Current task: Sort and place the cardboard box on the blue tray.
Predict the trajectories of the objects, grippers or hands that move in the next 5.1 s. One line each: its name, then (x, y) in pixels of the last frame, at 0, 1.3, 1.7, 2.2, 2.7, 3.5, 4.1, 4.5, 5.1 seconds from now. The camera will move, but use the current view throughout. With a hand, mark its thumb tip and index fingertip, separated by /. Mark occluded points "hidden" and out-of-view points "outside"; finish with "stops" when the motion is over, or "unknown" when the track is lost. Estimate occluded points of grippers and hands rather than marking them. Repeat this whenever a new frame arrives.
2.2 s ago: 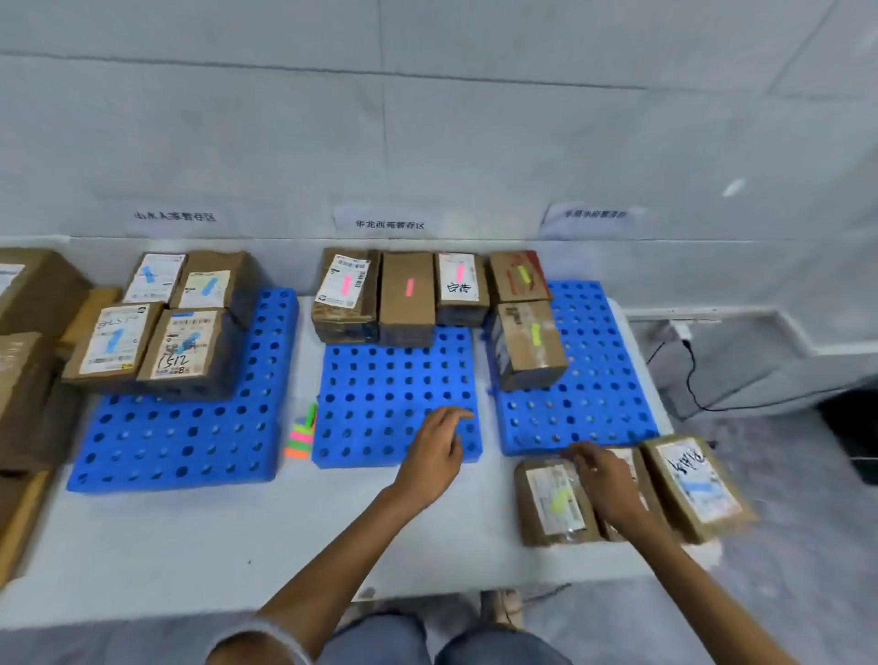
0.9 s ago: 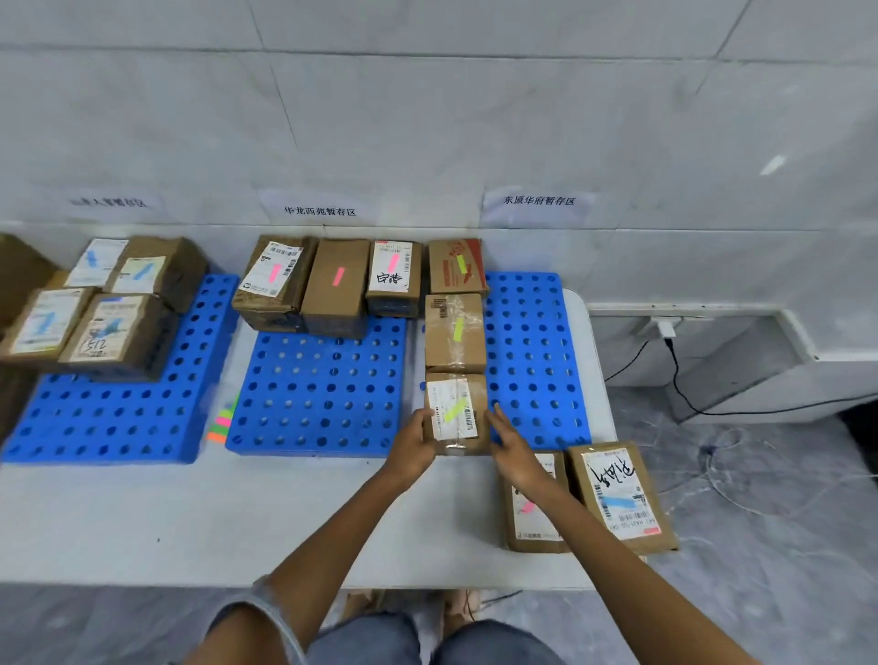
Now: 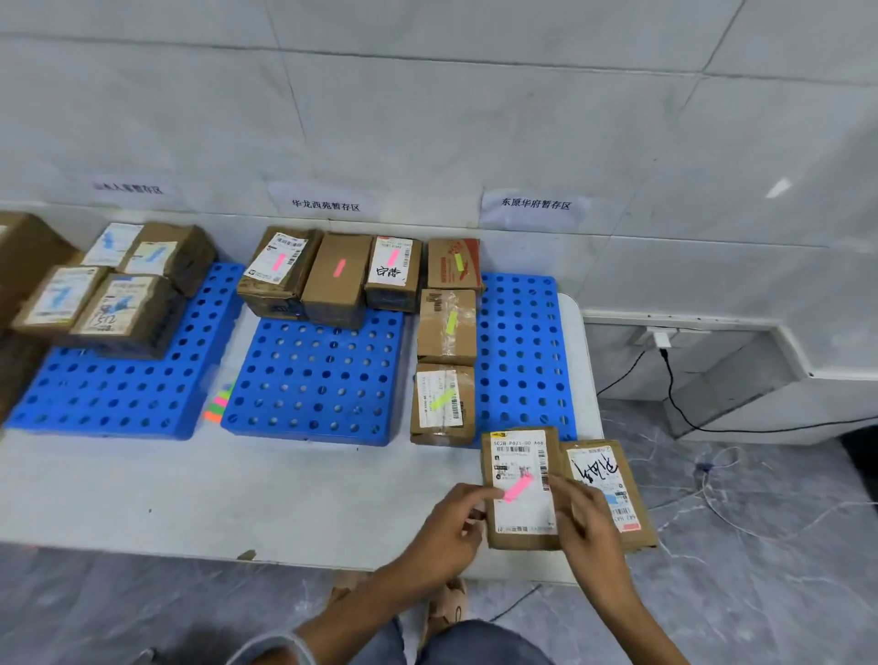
small box with white label and pink tag: (523, 487) (250, 332) (245, 342) stops
box with blue tag and handwritten Chinese characters: (608, 491) (608, 491) (608, 491) (608, 491) (588, 487) (200, 330) (23, 404) (35, 392) (24, 376)
left hand: (476, 518)/(505, 491) (227, 354)/(232, 329) (258, 340)/(271, 322) (514, 453)/(524, 435) (577, 511)/(584, 475) (113, 360)/(97, 327) outside outside outside
right hand: (563, 513)/(546, 475) (284, 363)/(261, 321) (319, 339)/(315, 323) (628, 470)/(625, 458) (628, 504)/(620, 475) (182, 372)/(185, 329) outside/(3, 399) (5, 424)/(16, 387) outside

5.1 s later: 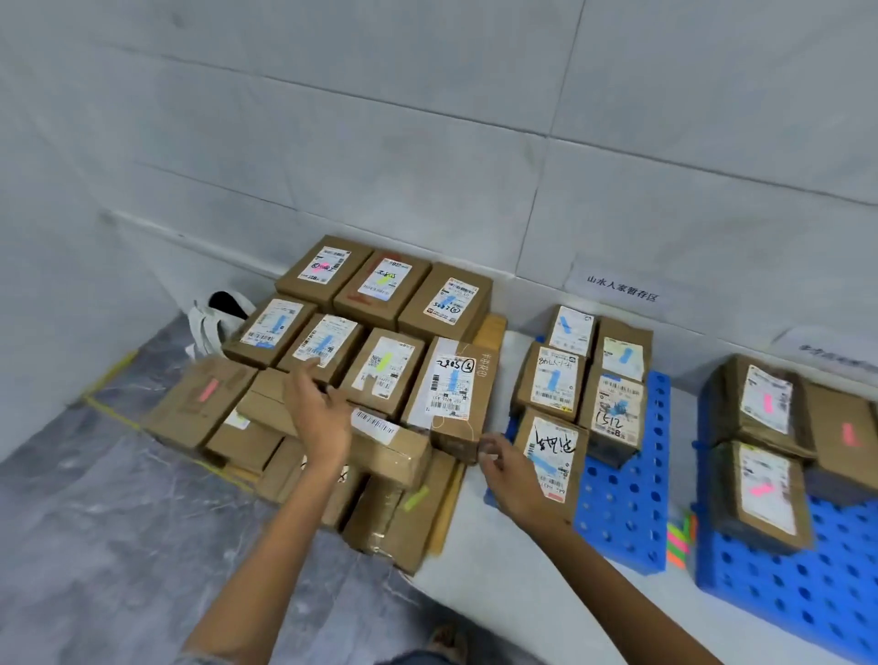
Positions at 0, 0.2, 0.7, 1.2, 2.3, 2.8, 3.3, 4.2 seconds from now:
long narrow box with pink tag: (350, 429) (332, 428) (364, 401) (541, 374) (780, 433) (789, 430) stops
large box with blue tag marked 5082 (5): (451, 391) (451, 391) (451, 391) (451, 391) (451, 391) (451, 391) (456, 388) (630, 368)
left hand: (331, 389)/(322, 361) (284, 411)/(251, 397) (250, 360)/(253, 374) (443, 323)/(432, 326) (799, 480)/(781, 458) (683, 423)/(692, 414) (431, 399)/(434, 378) (595, 369)/(598, 349)
right hand: (483, 453)/(477, 439) (422, 449)/(423, 450) (466, 404)/(474, 404) (657, 420)/(670, 409) (847, 481)/(834, 464) (818, 444)/(812, 423) (489, 403)/(485, 389) (664, 407)/(683, 364)

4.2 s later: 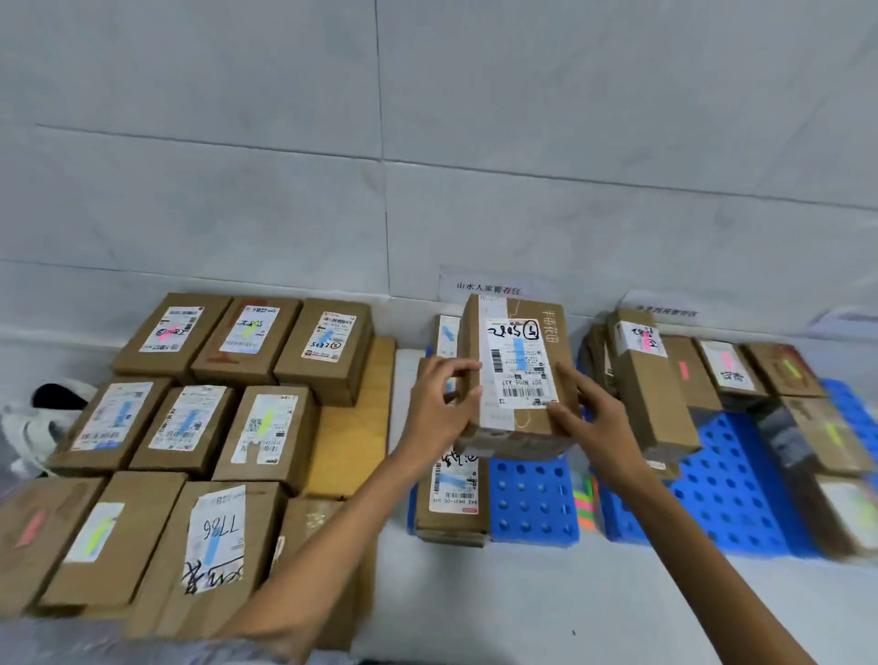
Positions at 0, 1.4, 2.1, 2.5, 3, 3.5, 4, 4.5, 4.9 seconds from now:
large box with blue tag marked 5082 (5): (517, 373) (544, 495) stops
taped plain box with yellow tag: (313, 548) (313, 548) (330, 561) (313, 565) (314, 565) (326, 495) (708, 431) outside outside
left hand: (484, 386)/(483, 365) (484, 495)/(489, 459) (319, 567)/(325, 533) (318, 550)/(319, 523) (296, 596)/(311, 551) (302, 474)/(307, 447) (657, 431)/(671, 396) outside outside
right hand: (552, 405)/(559, 361) (570, 540)/(588, 477) (367, 584)/(364, 552) (345, 577)/(347, 534) (337, 608)/(345, 548) (350, 555)/(363, 499) (745, 487)/(761, 440) outside outside

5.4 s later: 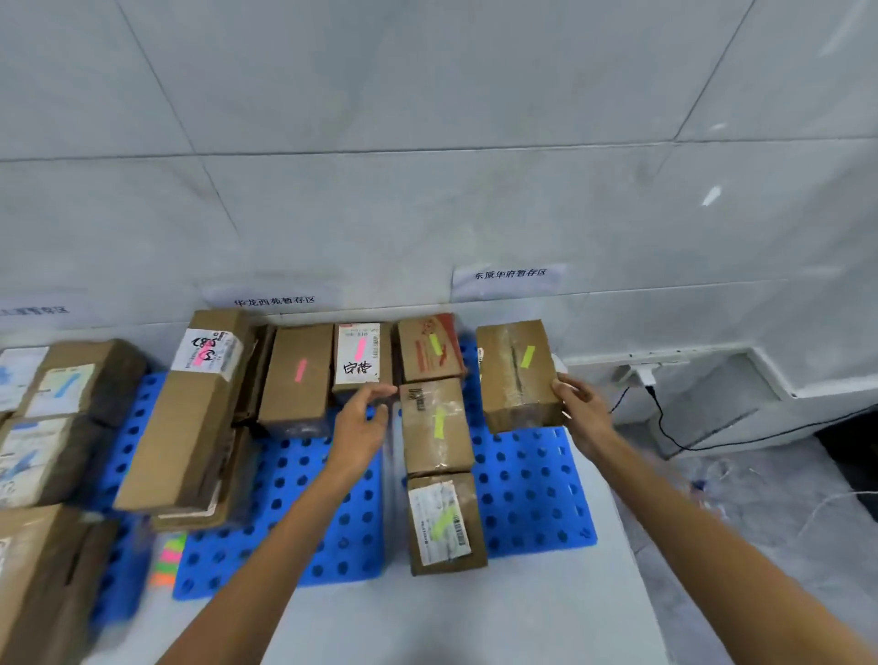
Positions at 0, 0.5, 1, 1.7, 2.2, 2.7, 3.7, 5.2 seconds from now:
taped plain box with yellow tag: (519, 373) (498, 378) (520, 371) stops
left hand: (382, 409)/(396, 393) (343, 424)/(356, 410) (69, 503)/(92, 483) outside outside outside outside outside
right hand: (552, 383)/(552, 378) (530, 400)/(526, 386) (382, 382)/(374, 375) outside outside outside outside outside

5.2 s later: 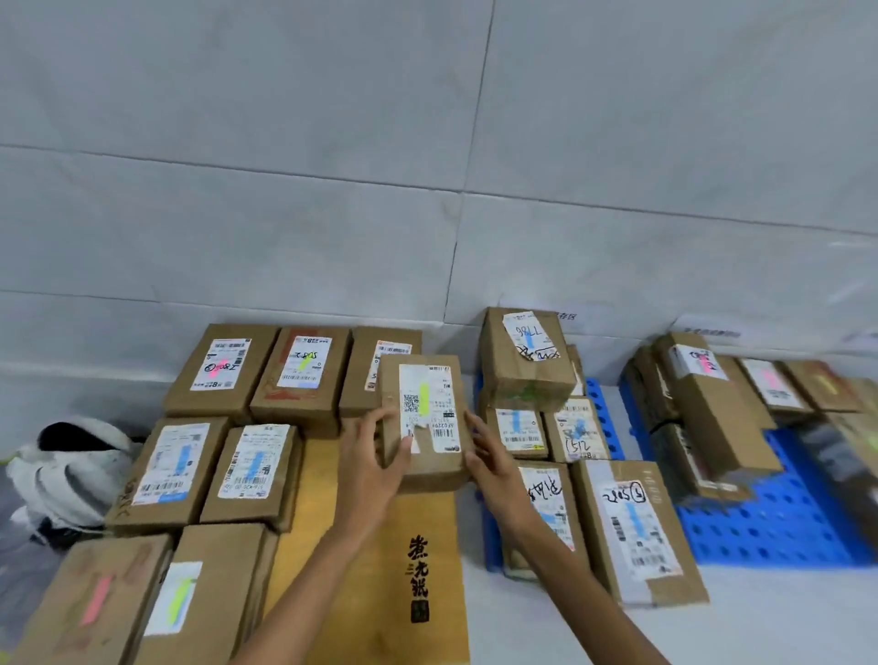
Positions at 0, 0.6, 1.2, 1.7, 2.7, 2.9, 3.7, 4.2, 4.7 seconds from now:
box with QR code label and yellow tag: (424, 415) (751, 370) outside (869, 393) hidden hidden hidden hidden hidden
box with blue tag marked 5082 (3): (380, 367) (380, 367) (380, 367) (380, 367) (380, 367) (380, 367) (402, 370) (408, 403) (486, 421)
left hand: (414, 439)/(399, 408) (789, 412)/(782, 372) outside outside (615, 469)/(624, 463) (484, 494)/(494, 487) (388, 403)/(377, 374) (397, 406)/(380, 406) (472, 433)/(445, 404)
right hand: (464, 450)/(468, 414) (855, 438)/(864, 404) outside outside (718, 431)/(694, 440) (606, 442)/(592, 452) (450, 379)/(444, 360) (441, 409)/(432, 384) (549, 454)/(539, 421)

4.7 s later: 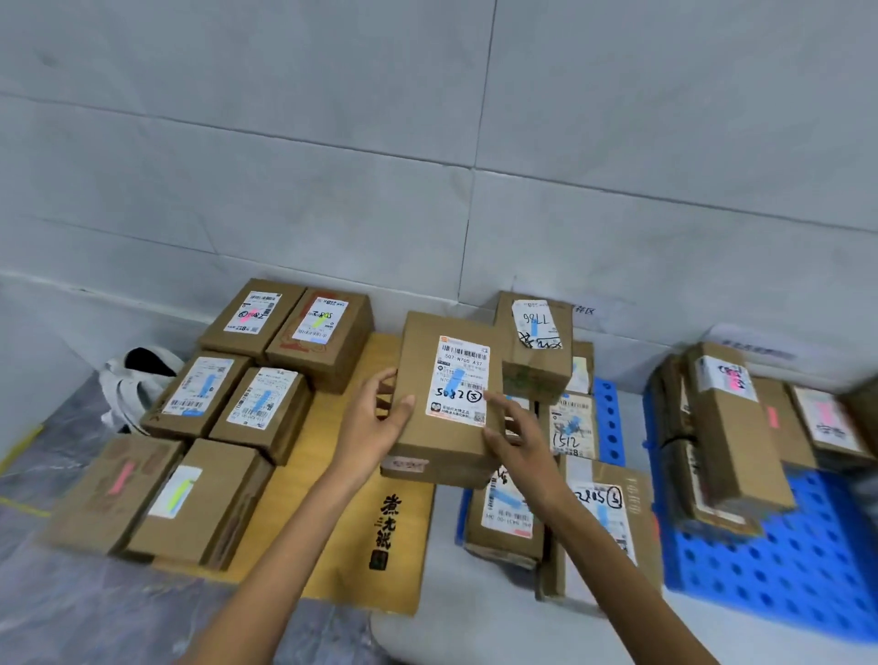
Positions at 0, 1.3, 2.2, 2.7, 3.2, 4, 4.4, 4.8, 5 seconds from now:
box with blue tag marked 5082 (3): (447, 394) (521, 433) stops
flat box with small white label and yellow tag: (199, 499) (222, 501) (319, 368) (737, 432) outside outside outside outside outside
left hand: (413, 396)/(397, 367) (227, 478)/(235, 456) (264, 383)/(263, 347) (708, 443)/(719, 408) outside outside outside outside (758, 503)/(777, 488)
right hand: (487, 428)/(484, 396) (338, 506)/(330, 475) (329, 417)/(336, 377) (803, 497)/(816, 457) outside outside outside outside outside

